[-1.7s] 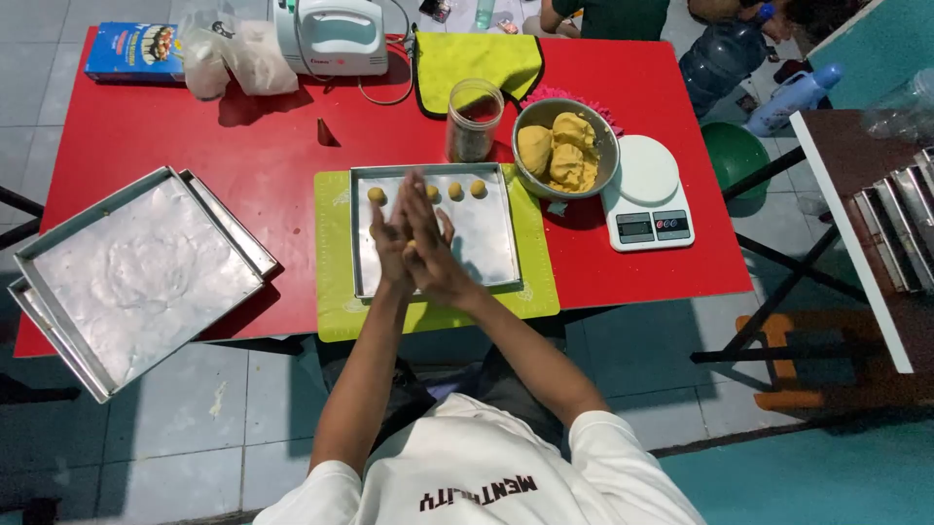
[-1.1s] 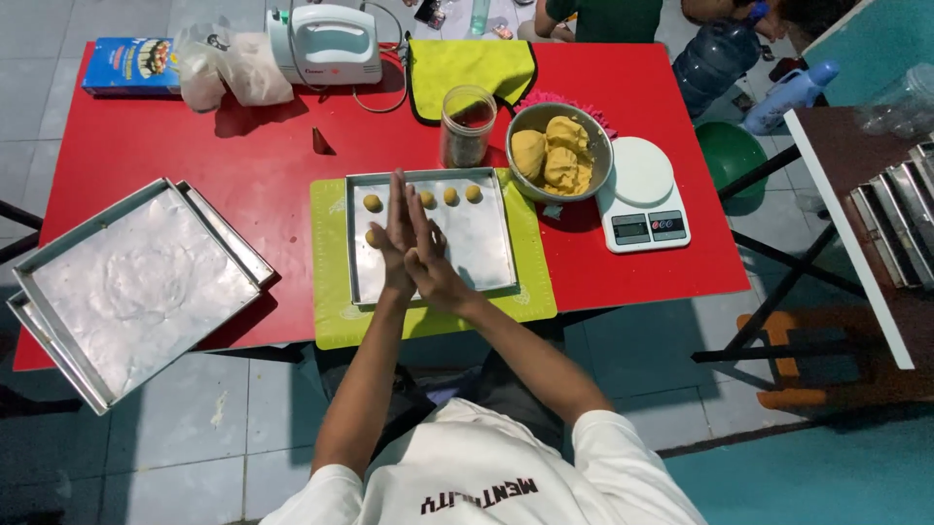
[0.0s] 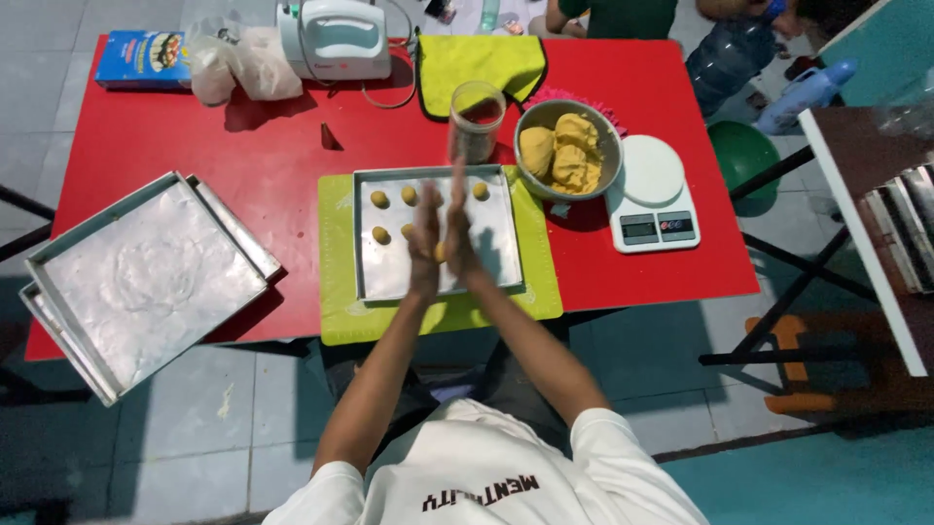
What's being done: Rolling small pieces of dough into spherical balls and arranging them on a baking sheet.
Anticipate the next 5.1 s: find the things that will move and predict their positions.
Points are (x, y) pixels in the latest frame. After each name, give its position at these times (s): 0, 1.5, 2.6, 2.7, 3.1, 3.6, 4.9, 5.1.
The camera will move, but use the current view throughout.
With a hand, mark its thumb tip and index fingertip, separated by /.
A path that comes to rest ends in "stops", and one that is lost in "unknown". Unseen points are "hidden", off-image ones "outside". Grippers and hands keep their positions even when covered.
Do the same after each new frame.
small yellow dough ball: (441, 252) (435, 251) (433, 254) (434, 249) (434, 247) (434, 244) (419, 262) (438, 251)
left hand: (404, 225)/(426, 181) (398, 230)/(421, 182) (399, 230)/(418, 188) (390, 236)/(414, 185) (383, 224)/(401, 179) (399, 226)/(412, 180) (394, 231)/(416, 194) (406, 235)/(424, 197)

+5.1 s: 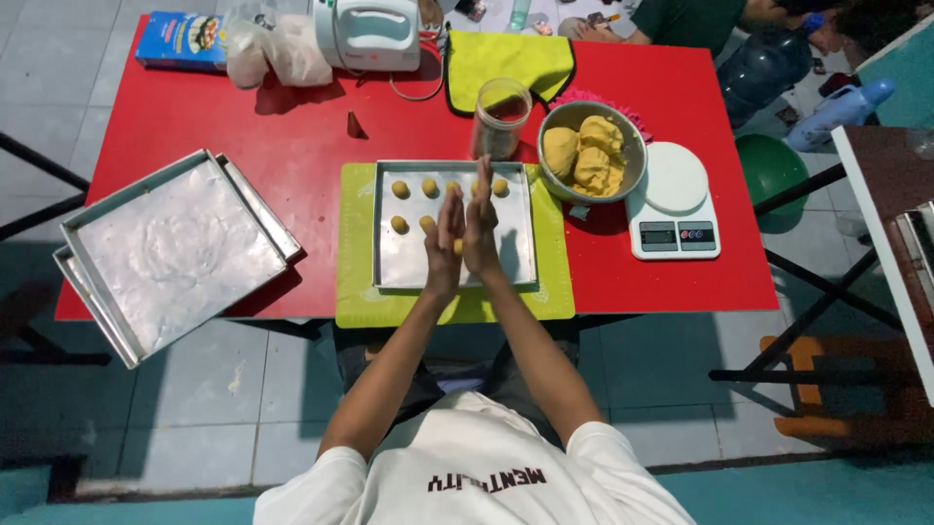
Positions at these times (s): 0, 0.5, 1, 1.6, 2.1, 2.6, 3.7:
small yellow dough ball: (458, 246) (457, 247) (456, 248) (464, 249) (456, 253) (449, 263) hidden
left hand: (428, 228)/(448, 193) (418, 220)/(434, 184) (425, 225)/(436, 186) (449, 245)/(451, 190) (430, 232)/(443, 186) (414, 235)/(433, 183) (437, 232)/(459, 190)
right hand: (469, 210)/(474, 162) (458, 235)/(457, 184) (467, 213)/(474, 179) (473, 207)/(471, 172) (483, 212)/(477, 170) (501, 213)/(474, 185) (450, 211)/(461, 161)

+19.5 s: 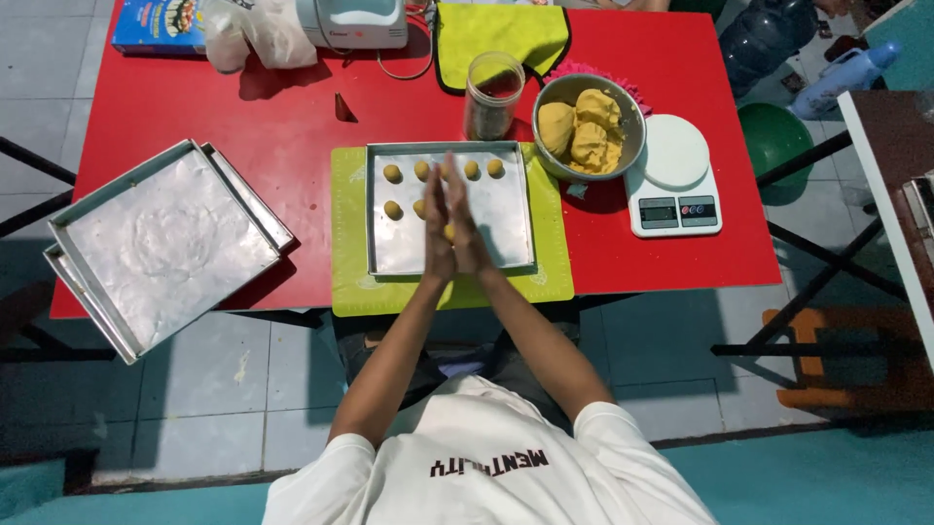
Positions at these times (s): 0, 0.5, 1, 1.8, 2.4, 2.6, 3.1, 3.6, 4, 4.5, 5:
small yellow dough ball: (450, 230) (447, 235) (442, 225) (458, 202) stops
left hand: (430, 213)/(433, 167) (418, 213)/(424, 162) (410, 188)/(395, 144) (299, 216)/(292, 190) (303, 214)/(297, 191) (305, 212)/(298, 191) (317, 209)/(301, 191) (321, 207)/(305, 190) (324, 206)/(309, 189) stops

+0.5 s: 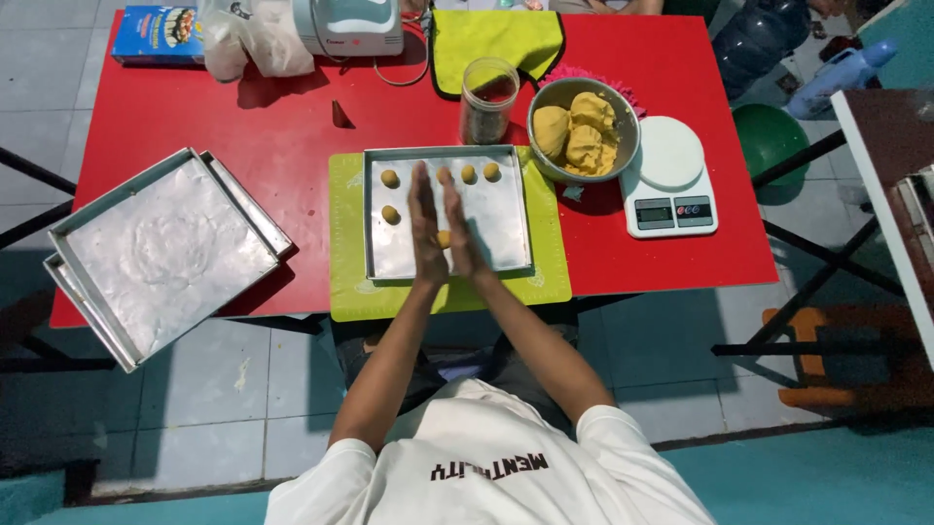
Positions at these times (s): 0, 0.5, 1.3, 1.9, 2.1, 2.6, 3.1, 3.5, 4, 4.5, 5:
small yellow dough ball: (444, 239) (438, 230) (454, 207) stops
left hand: (414, 218)/(420, 168) (406, 193)/(390, 150) (297, 223)/(289, 197) (300, 220)/(294, 197) (302, 219)/(295, 197) (315, 215)/(299, 198) (318, 213)/(302, 196) (321, 212)/(306, 195) (321, 213)/(308, 196) stops

